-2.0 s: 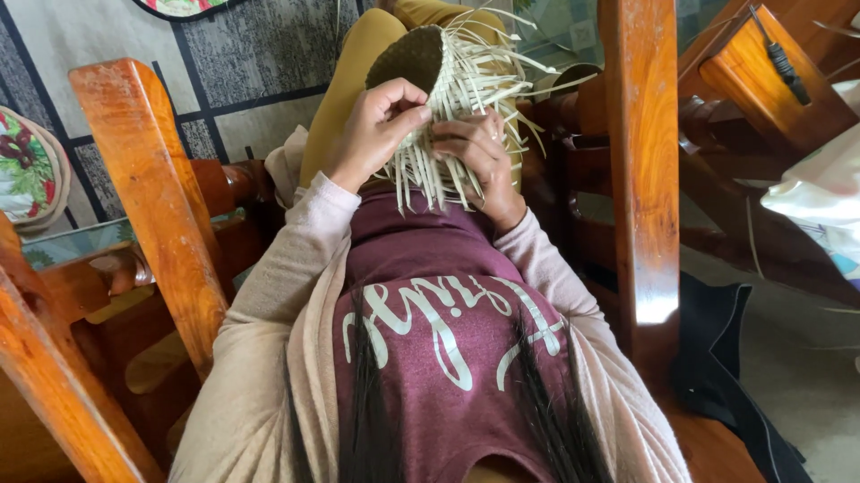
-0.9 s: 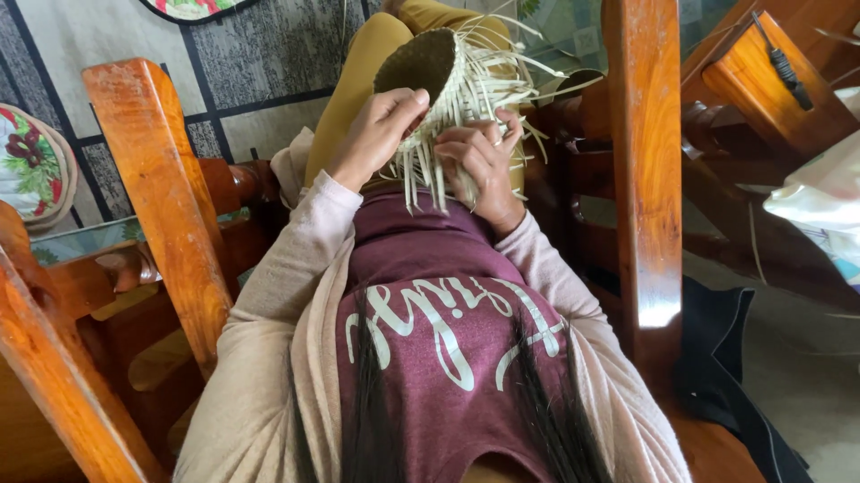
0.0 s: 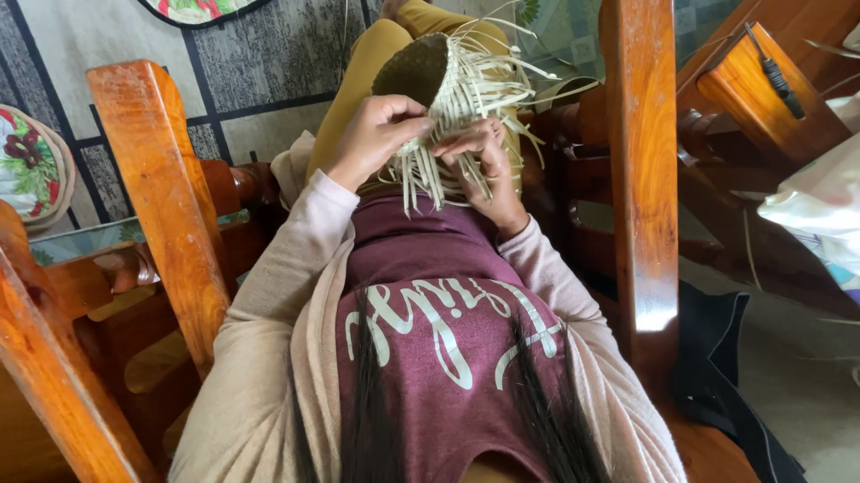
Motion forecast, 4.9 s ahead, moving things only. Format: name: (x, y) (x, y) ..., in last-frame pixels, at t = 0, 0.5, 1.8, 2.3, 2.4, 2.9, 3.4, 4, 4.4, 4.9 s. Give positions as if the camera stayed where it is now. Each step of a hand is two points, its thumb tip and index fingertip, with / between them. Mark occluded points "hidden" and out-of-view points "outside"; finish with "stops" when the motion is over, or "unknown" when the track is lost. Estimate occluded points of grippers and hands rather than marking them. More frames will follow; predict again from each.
left hand: (434, 120)/(438, 117) (439, 129)/(437, 122) (435, 121)/(432, 123) (436, 115)/(424, 129) (438, 123)/(435, 131) (431, 128)/(436, 119) (443, 131)/(437, 127) (447, 114)/(440, 113) (448, 133)/(447, 121) (429, 114)/(426, 109)
right hand: (443, 158)/(446, 151) (443, 153)/(437, 148) (429, 169)/(431, 170) (439, 162)/(443, 166) (445, 159)/(449, 159) (448, 158)/(442, 152) (431, 165)/(439, 163) (431, 173)/(435, 167) (465, 144)/(474, 154) (436, 149)/(432, 139)

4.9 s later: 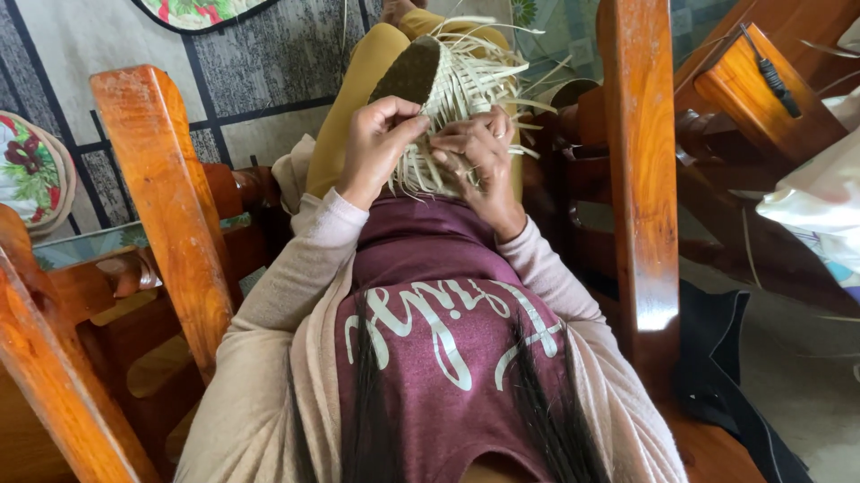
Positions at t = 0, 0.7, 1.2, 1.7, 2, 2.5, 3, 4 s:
partly woven straw basket: (443, 99) (444, 102) (445, 101) (443, 101) (443, 100) (438, 99) (439, 101) (464, 103)
left hand: (430, 116)/(427, 111) (430, 119)/(421, 112) (411, 97)/(407, 117) (422, 129)/(419, 137) (414, 118)/(419, 131) (432, 120)/(429, 128) (429, 116)/(424, 116) (336, 233)/(340, 217)
right hand: (437, 151)/(433, 141) (419, 164)/(418, 166) (438, 156)/(428, 158) (428, 156)/(435, 158) (428, 152)/(432, 151) (434, 150)/(430, 146) (417, 163)/(419, 164) (456, 149)/(448, 142)

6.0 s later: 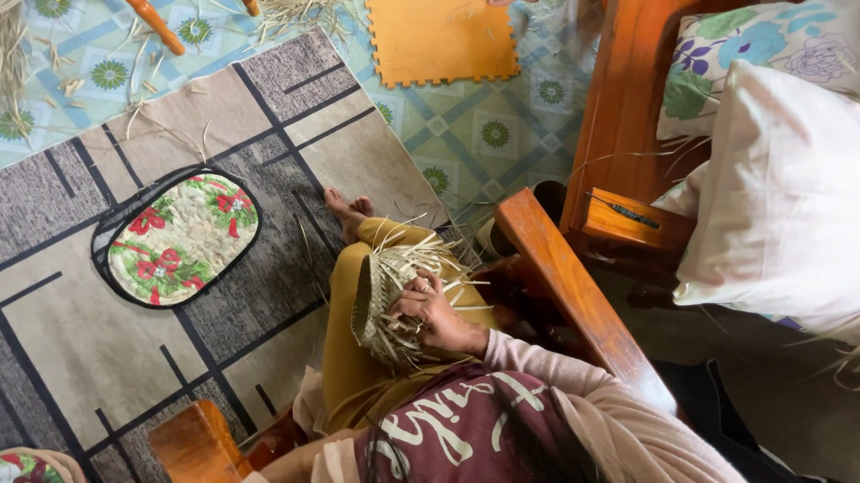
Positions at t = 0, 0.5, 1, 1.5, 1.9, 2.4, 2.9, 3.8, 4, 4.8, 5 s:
partly woven straw basket: (396, 298) (392, 293) (390, 303) (393, 302) (404, 302) (419, 304) (419, 307) (412, 318) (409, 318) (412, 314) (418, 310)
left hand: (443, 148)/(447, 166) (418, 347)/(421, 345) unknown
right hand: (390, 327)/(392, 319) (378, 327)/(381, 318) (374, 333)/(376, 324) (385, 339)/(379, 327) (420, 335)/(396, 324) (415, 335)/(414, 325) (422, 344)/(421, 333) (417, 352)/(421, 348) (412, 354)/(419, 349) (414, 361)/(406, 358) (418, 361)/(406, 360)

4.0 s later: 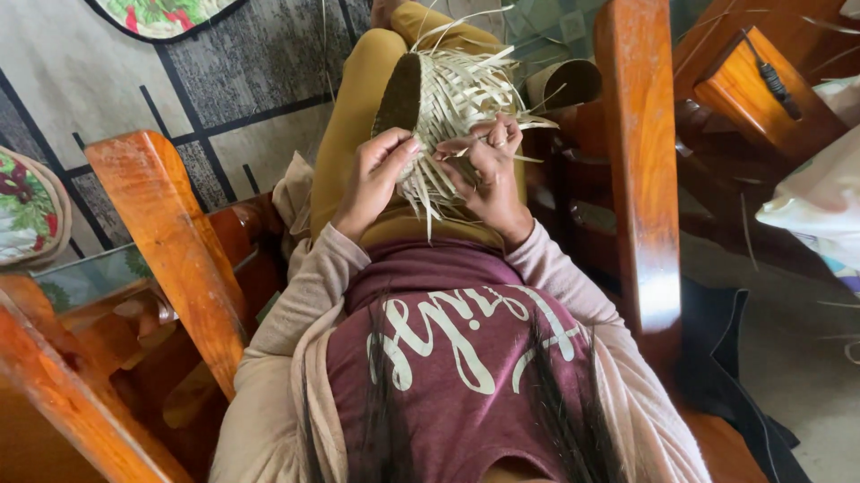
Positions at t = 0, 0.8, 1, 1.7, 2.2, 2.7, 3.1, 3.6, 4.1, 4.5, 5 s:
left hand: (417, 141)/(425, 153) (433, 129)/(427, 145) (427, 124)/(419, 140) (422, 105)/(412, 144) (422, 114)/(412, 140) (421, 148)/(422, 157) (434, 146)/(427, 154) (429, 137)/(417, 149) (429, 152)/(421, 152) (436, 145)/(426, 147) (422, 132)/(422, 144)
right hand: (433, 165)/(444, 161) (434, 173)/(425, 168) (438, 175)/(424, 170) (449, 168)/(442, 164) (435, 180)/(431, 171) (432, 180)/(425, 175) (427, 185)/(424, 185) (427, 194)/(425, 199) (432, 183)/(429, 175) (430, 187)/(428, 181) (426, 197)/(421, 190)

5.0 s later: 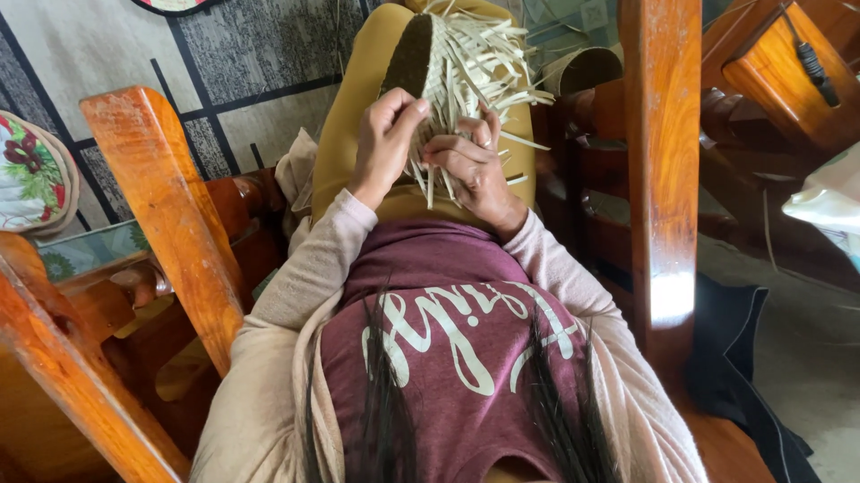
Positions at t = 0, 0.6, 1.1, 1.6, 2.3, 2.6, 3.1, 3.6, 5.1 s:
partly woven straw basket: (454, 86) (455, 87) (456, 80) (472, 101) (455, 105) (431, 111) (440, 121) (450, 124) (469, 117)
left hand: (428, 101)/(427, 114) (430, 102)/(411, 133) (431, 105)/(409, 134) (448, 113)/(448, 124) (432, 111)/(430, 116) (357, 48)/(360, 68) (418, 128)/(407, 154) (433, 117)/(408, 147) (448, 127)/(447, 142)
right hand: (429, 169)/(424, 163) (453, 161)/(432, 161) (455, 153)/(448, 148) (464, 153)/(454, 151) (436, 161)/(432, 161) (418, 192)/(402, 189) (428, 197)/(416, 179) (445, 166)/(442, 168) (455, 191)/(458, 181)

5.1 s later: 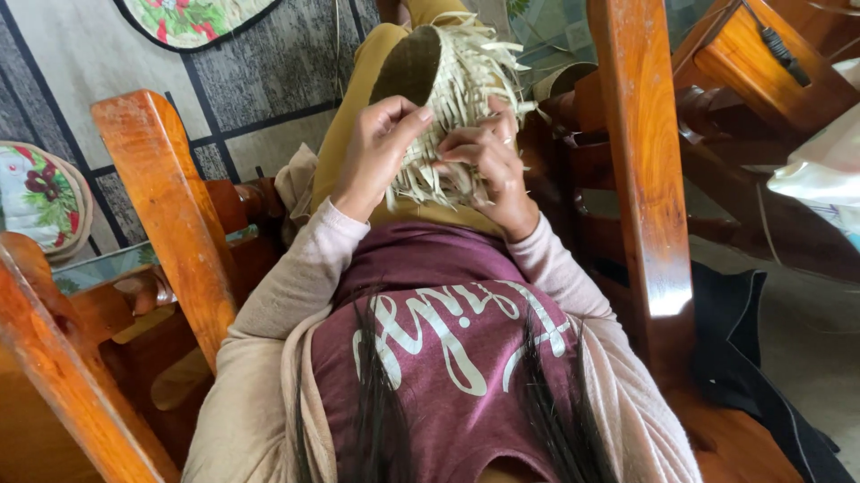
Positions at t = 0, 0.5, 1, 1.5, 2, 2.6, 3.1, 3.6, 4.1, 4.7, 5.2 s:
partly woven straw basket: (446, 99) (438, 105) (436, 103) (431, 105) (429, 104) (431, 106) (437, 106) (429, 111) (425, 104) (429, 106) (434, 103)
left hand: (428, 114)/(429, 129) (437, 116)/(426, 127) (428, 105)/(410, 126) (419, 136)/(415, 127) (422, 127)/(419, 128) (425, 121)/(418, 123) (422, 105)/(410, 122) (424, 142)/(416, 145) (418, 134)/(418, 130) (417, 123)/(413, 116) (419, 116)/(412, 124)
right hand: (435, 168)/(437, 158) (425, 161)/(424, 156) (422, 164)/(419, 162) (426, 159)/(426, 147) (419, 160)/(418, 155) (417, 171)/(414, 167) (417, 167)/(415, 169) (427, 167)/(424, 158) (421, 156)/(416, 151) (412, 171)/(410, 169) (419, 170)/(417, 166)

